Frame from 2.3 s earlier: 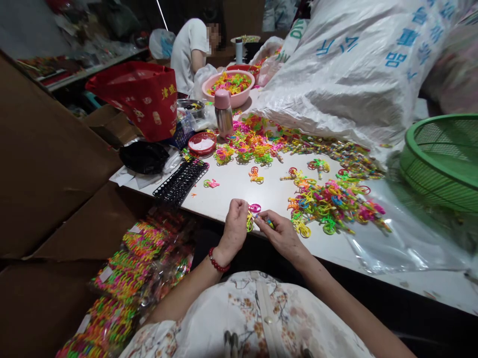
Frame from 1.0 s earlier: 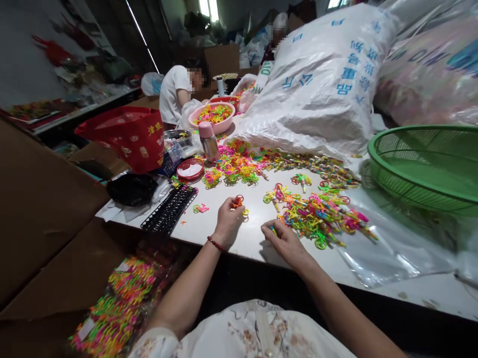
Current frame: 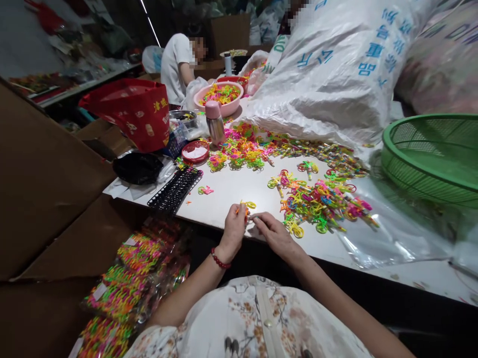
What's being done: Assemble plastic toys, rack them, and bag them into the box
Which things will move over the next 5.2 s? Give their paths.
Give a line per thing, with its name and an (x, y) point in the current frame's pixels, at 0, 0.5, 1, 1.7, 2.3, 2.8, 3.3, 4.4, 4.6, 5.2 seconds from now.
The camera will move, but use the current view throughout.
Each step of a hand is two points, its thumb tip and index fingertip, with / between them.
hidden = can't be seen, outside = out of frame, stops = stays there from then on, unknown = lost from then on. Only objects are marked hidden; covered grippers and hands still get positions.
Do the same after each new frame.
orange and yellow toy bicycle: (247, 212) (250, 214) (253, 215) (266, 203) hidden hidden hidden hidden hidden hidden
green, orange and yellow toy bicycle: hidden hidden hidden hidden hidden hidden (214, 188) (251, 217) (251, 220) (256, 225)
left hand: (246, 203)/(247, 213) (247, 203)/(249, 211) (250, 204)/(250, 212) (251, 200)/(257, 208) (255, 171)/(260, 165) (229, 179)/(224, 178) (226, 186)/(222, 186) (250, 205)/(252, 209) (250, 208)/(250, 212) (251, 210)/(253, 219)
right hand: (254, 219)/(248, 219) (262, 214)/(263, 216) (261, 218)/(263, 216) (283, 211)/(279, 205) (274, 160)/(271, 159) (255, 176)/(255, 172) (260, 172)/(256, 172) (257, 225)/(252, 220) (256, 228)/(250, 219) (271, 223)/(269, 221)

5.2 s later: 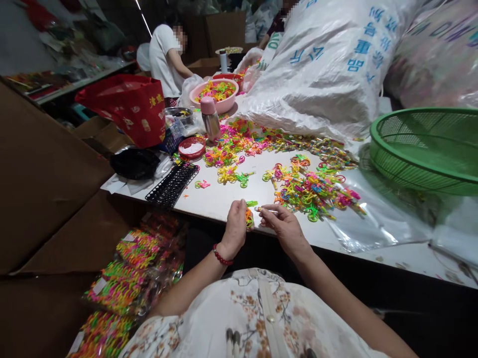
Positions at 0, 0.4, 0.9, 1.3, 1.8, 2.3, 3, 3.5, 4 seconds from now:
green toy bicycle: (243, 179) (243, 179) (243, 179) (243, 179) (243, 179) (243, 179) (231, 179) (244, 192) (241, 202)
left hand: (245, 199)/(247, 208) (248, 200)/(249, 209) (249, 200)/(250, 210) (249, 201)/(249, 211) (250, 201)/(248, 212) (252, 194)/(252, 205) (235, 184)/(229, 182) (239, 192)/(236, 192) (237, 190)/(239, 200)
right hand: (264, 210)/(262, 209) (263, 212)/(262, 212) (259, 218)/(258, 214) (259, 216)/(259, 214) (258, 219)/(256, 216) (266, 214)/(257, 210) (248, 176)/(246, 175) (244, 194)/(242, 195) (253, 206)/(248, 206)

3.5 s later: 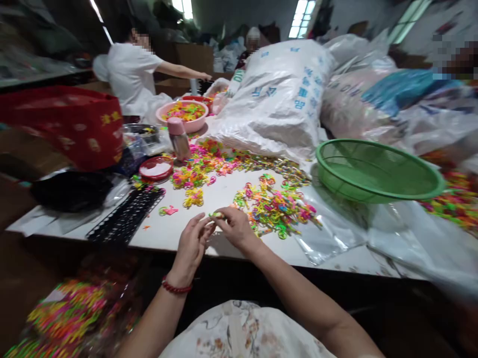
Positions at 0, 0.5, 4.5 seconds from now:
green toy bicycle: (216, 217) (213, 229) (232, 214)
small pale toy sticks: hidden (225, 230) (213, 241)
left hand: (210, 218)/(207, 217) (208, 216)/(210, 225) (181, 235)/(192, 244)
right hand: (215, 219)/(213, 220) (225, 232)/(220, 231) (199, 245)/(201, 236)

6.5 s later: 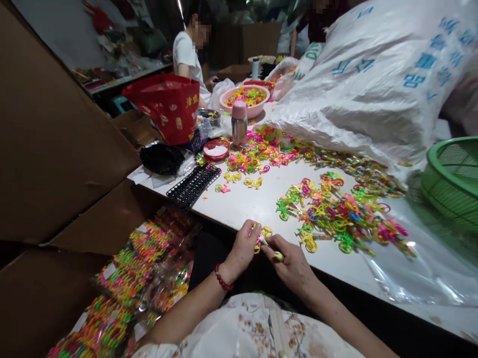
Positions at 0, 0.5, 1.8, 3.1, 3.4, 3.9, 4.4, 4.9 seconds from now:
yellow toy bicycle: (253, 183) (257, 182) (271, 228) hidden hidden hidden hidden hidden
small pale toy sticks: (276, 255) (308, 233) hidden hidden hidden hidden hidden hidden
left hand: (261, 223)/(260, 233) (259, 188)/(260, 185) (265, 217)/(263, 224) (224, 183)/(225, 187) (232, 183)/(228, 185) (226, 178)/(225, 182) (198, 153)/(197, 154) (223, 175)/(214, 166)
right hand: (265, 245)/(264, 247) (299, 228)/(295, 224) (275, 232)/(273, 235) (286, 230)/(284, 217) (265, 236)/(260, 226) (266, 234)/(261, 226) stops

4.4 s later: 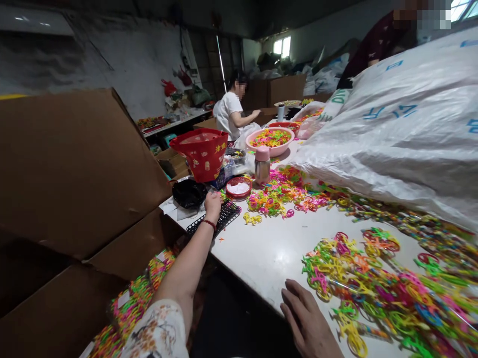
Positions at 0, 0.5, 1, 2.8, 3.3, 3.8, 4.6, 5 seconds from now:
toy bicycle with magenta and yellow wheels: hidden hidden hidden (254, 234) (266, 251) (273, 263) (286, 301) (291, 304)
bunch of small shiny toy sticks: hidden hidden hidden hidden (297, 259) (319, 299) (324, 319) (330, 325)
left hand: (220, 192)/(219, 192) (241, 216)/(234, 206) (290, 215)/(291, 217) (265, 239)/(259, 228) (265, 240)/(266, 245) (272, 249)/(272, 252) (281, 279)/(280, 281) (288, 285)/(283, 284)

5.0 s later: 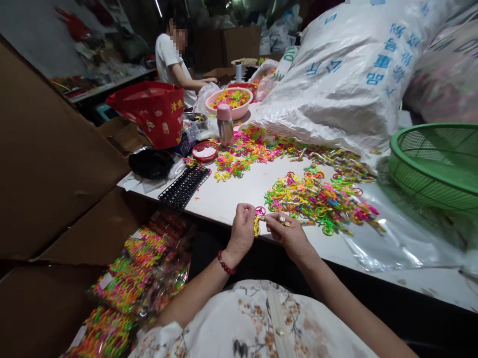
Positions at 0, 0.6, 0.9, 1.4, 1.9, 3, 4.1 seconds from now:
yellow toy bicycle: (222, 176) (222, 176) (222, 176) (232, 185) (246, 199) (251, 216) (261, 219)
bunch of small shiny toy sticks: (282, 220) (276, 232) (282, 228) (293, 219) (273, 215) (274, 226) hidden
left hand: (255, 208)/(252, 210) (257, 210)/(253, 213) (256, 203)/(257, 210) (227, 175)/(228, 175) (241, 199)/(246, 197) (250, 204)/(248, 209) (256, 206)/(256, 214)
right hand: (267, 217)/(266, 222) (262, 225)/(259, 226) (272, 219)/(267, 216) (281, 211)/(277, 212) (260, 208)/(258, 220) (262, 219)/(260, 222) (261, 225)/(257, 228)

